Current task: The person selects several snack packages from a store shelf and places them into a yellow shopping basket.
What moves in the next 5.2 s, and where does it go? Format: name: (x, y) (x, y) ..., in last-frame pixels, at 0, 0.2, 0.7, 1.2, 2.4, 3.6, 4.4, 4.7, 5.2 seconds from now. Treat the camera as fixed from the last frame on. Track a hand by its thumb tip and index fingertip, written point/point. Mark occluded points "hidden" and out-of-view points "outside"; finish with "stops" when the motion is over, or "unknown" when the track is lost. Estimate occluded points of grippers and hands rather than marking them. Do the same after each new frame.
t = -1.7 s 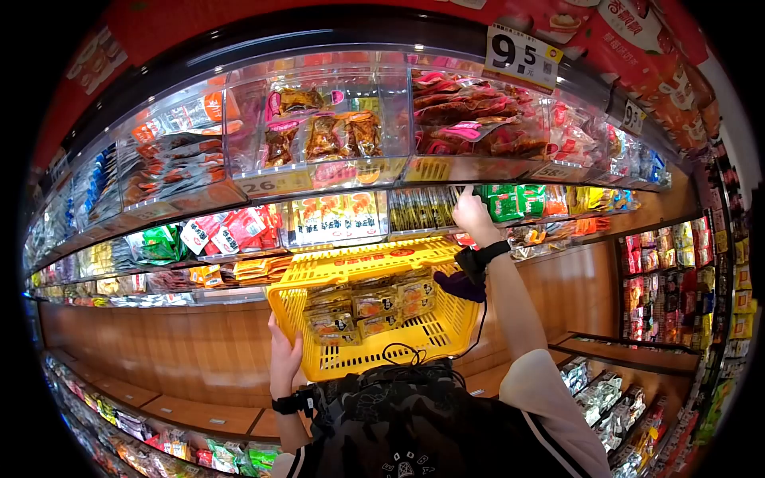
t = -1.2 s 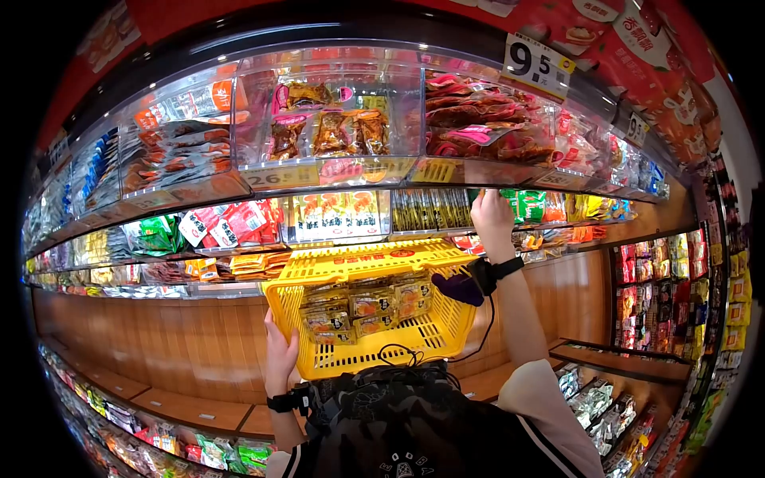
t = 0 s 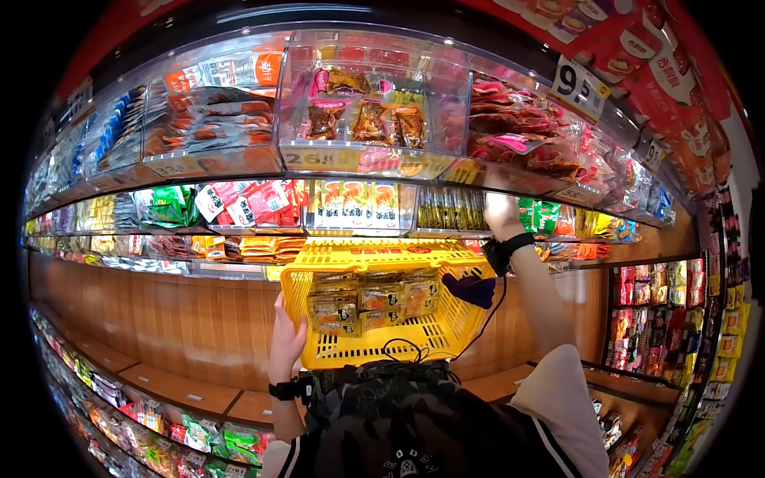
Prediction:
right hand: (490, 192)/(488, 180) (490, 202)/(488, 196) (486, 204)/(487, 202) (478, 196)/(478, 176) (438, 199)/(451, 182) (448, 191)/(459, 175) (452, 167)/(444, 157) (439, 175)/(439, 166) (435, 171)/(435, 163)

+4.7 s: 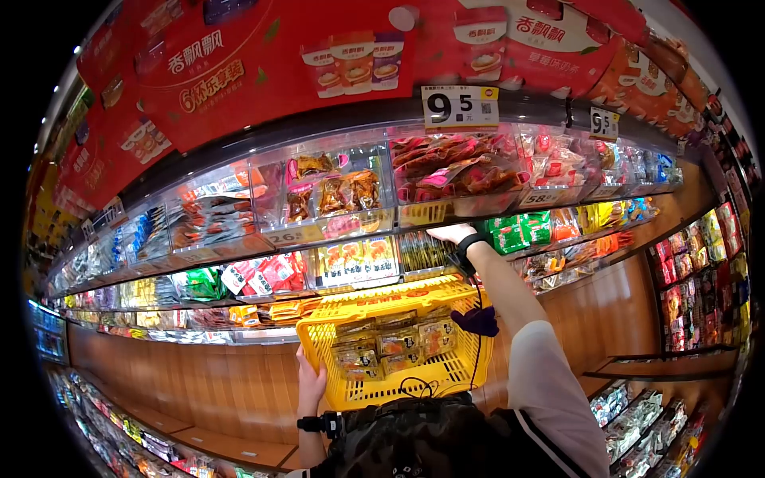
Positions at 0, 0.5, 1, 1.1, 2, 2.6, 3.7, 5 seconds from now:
bunch of gold snack packets: (357, 360) (357, 360) (357, 360) (357, 360) (357, 360) (355, 356) (402, 342) (440, 235)
left hand: (321, 359)/(304, 341) (320, 358)/(303, 339) (320, 358)/(302, 340) (320, 357)/(303, 340) (320, 360)/(303, 341) (319, 360)/(302, 340) (368, 354)/(349, 329) (373, 352)/(366, 336)
right hand: (422, 218)/(424, 210) (415, 217)/(418, 209) (407, 212)/(402, 212) (404, 210)/(398, 212) (363, 363)/(355, 348) (360, 371)/(350, 360) (403, 349)/(400, 329) (440, 225)/(435, 225)

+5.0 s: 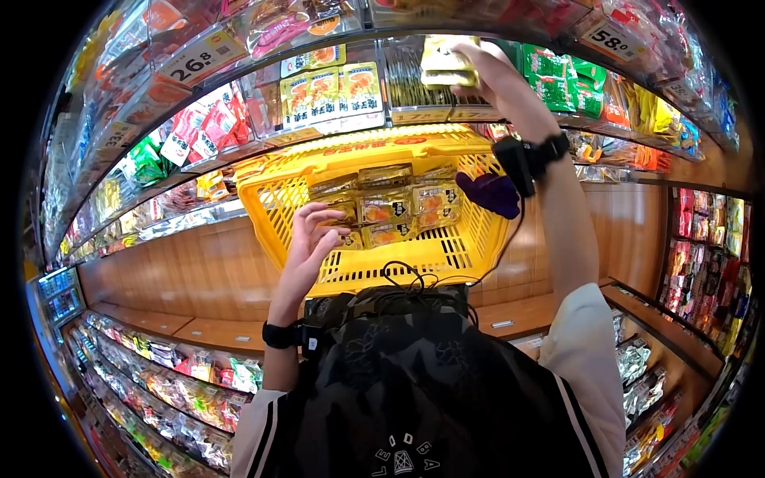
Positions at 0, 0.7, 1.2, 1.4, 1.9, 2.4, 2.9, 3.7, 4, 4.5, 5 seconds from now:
bunch of gold snack packets: (388, 233) (388, 233) (388, 233) (388, 233) (388, 233) (388, 233) (388, 233) (391, 224) (407, 213) (371, 242) (365, 250)
left hand: (334, 228)/(327, 202) (328, 241)/(325, 222) (328, 238)/(328, 222) (335, 236)/(334, 219) (330, 238)/(328, 222) (325, 232)/(327, 224) (333, 236)/(322, 217) (323, 228)/(323, 206) (323, 223)/(325, 206) (353, 238)/(355, 215) (339, 216)/(348, 218)
right hand: (449, 42)/(442, 47) (394, 15)/(393, 11) (397, 21)/(396, 16) (394, 27)/(396, 20) (417, 33)/(419, 23) (404, 206)/(398, 194) (390, 205)/(387, 189) (393, 228)/(400, 207) (398, 205)/(405, 195) (376, 242)/(373, 219) (368, 257)/(369, 228)

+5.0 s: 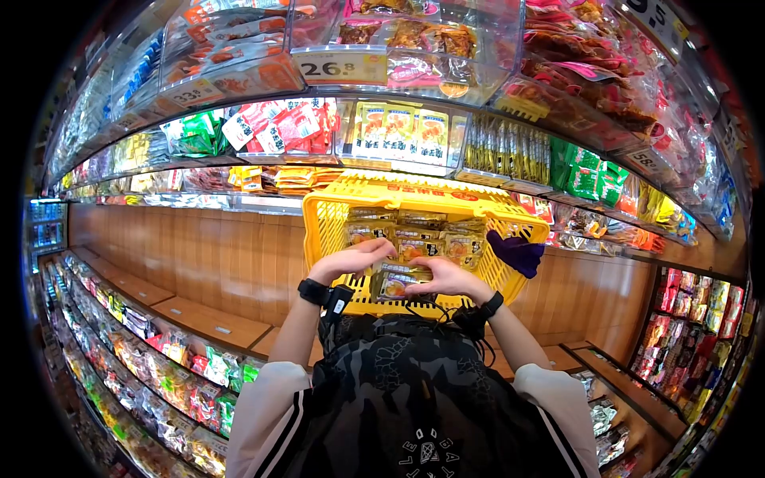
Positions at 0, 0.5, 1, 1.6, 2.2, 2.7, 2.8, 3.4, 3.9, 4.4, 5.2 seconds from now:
bunch of gold snack packets: (399, 282) (433, 276) (536, 154) hidden hidden hidden hidden hidden hidden hidden hidden
left hand: (391, 248)/(393, 251) (431, 267)/(435, 232) (311, 225)/(309, 209) (319, 243)/(303, 224) unknown
right hand: (408, 290)/(408, 264) (435, 285)/(429, 257) (545, 136)/(536, 131) unknown

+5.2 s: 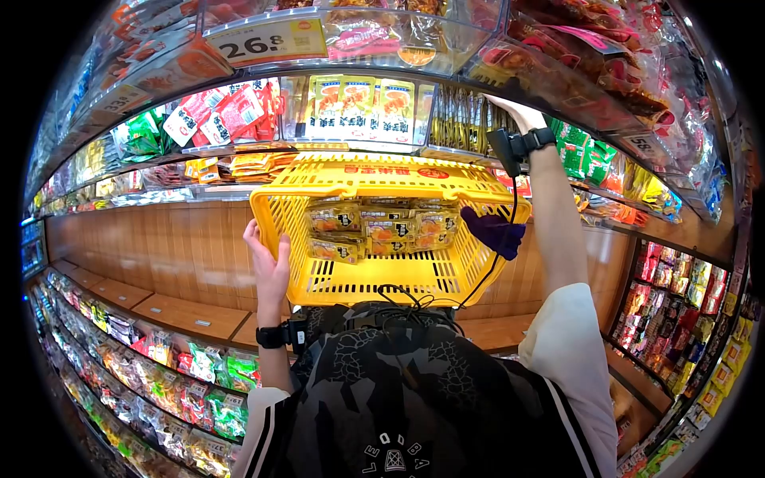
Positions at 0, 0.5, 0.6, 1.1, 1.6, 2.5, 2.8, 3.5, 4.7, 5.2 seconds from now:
bunch of gold snack packets: (335, 250) (335, 250) (335, 250) (335, 250) (335, 250) (334, 246) (359, 245) (517, 113) hidden hidden
right hand: (497, 80)/(481, 70) (488, 75)/(479, 68) (485, 74)/(479, 67) (473, 105)/(476, 103) (350, 241)/(350, 234) (348, 257)/(348, 238) (387, 261)/(380, 232) (526, 114)/(513, 91) (471, 67)/(473, 59) (492, 70)/(492, 61)

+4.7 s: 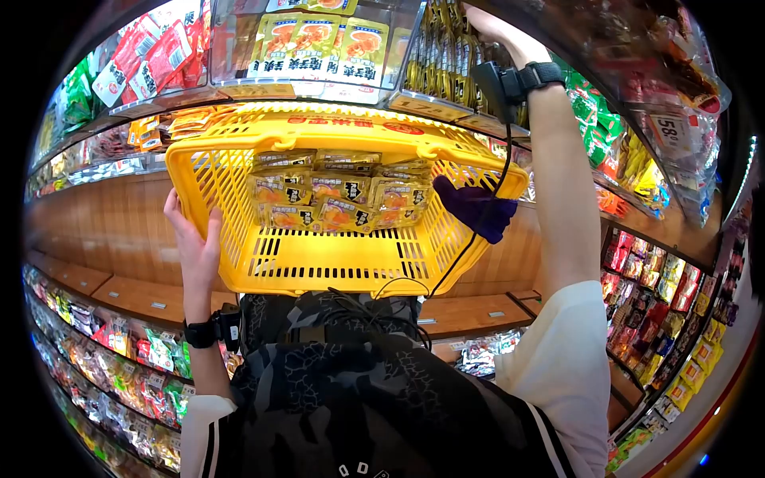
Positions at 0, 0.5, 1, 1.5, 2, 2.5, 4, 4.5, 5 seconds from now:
bunch of gold snack packets: (341, 189) (341, 189) (341, 189) (341, 189) (333, 195) (332, 189) (311, 275) (309, 241) (296, 220)
left hand: (210, 207)/(179, 185) (209, 208)/(179, 185) (212, 209)/(179, 186) (209, 210)/(178, 186) (208, 209)/(178, 186) (208, 210)/(178, 186) (324, 288)/(331, 246) (296, 223)/(301, 198) (310, 214)/(299, 197)
right hand: (461, 15)/(464, 7) (487, 21)/(487, 13) (507, 31)/(507, 23) (327, 233)/(323, 216) (335, 218)/(326, 187) (338, 212)/(342, 192) (301, 304)/(299, 258) (328, 242)/(341, 225) (489, 230)/(501, 224)

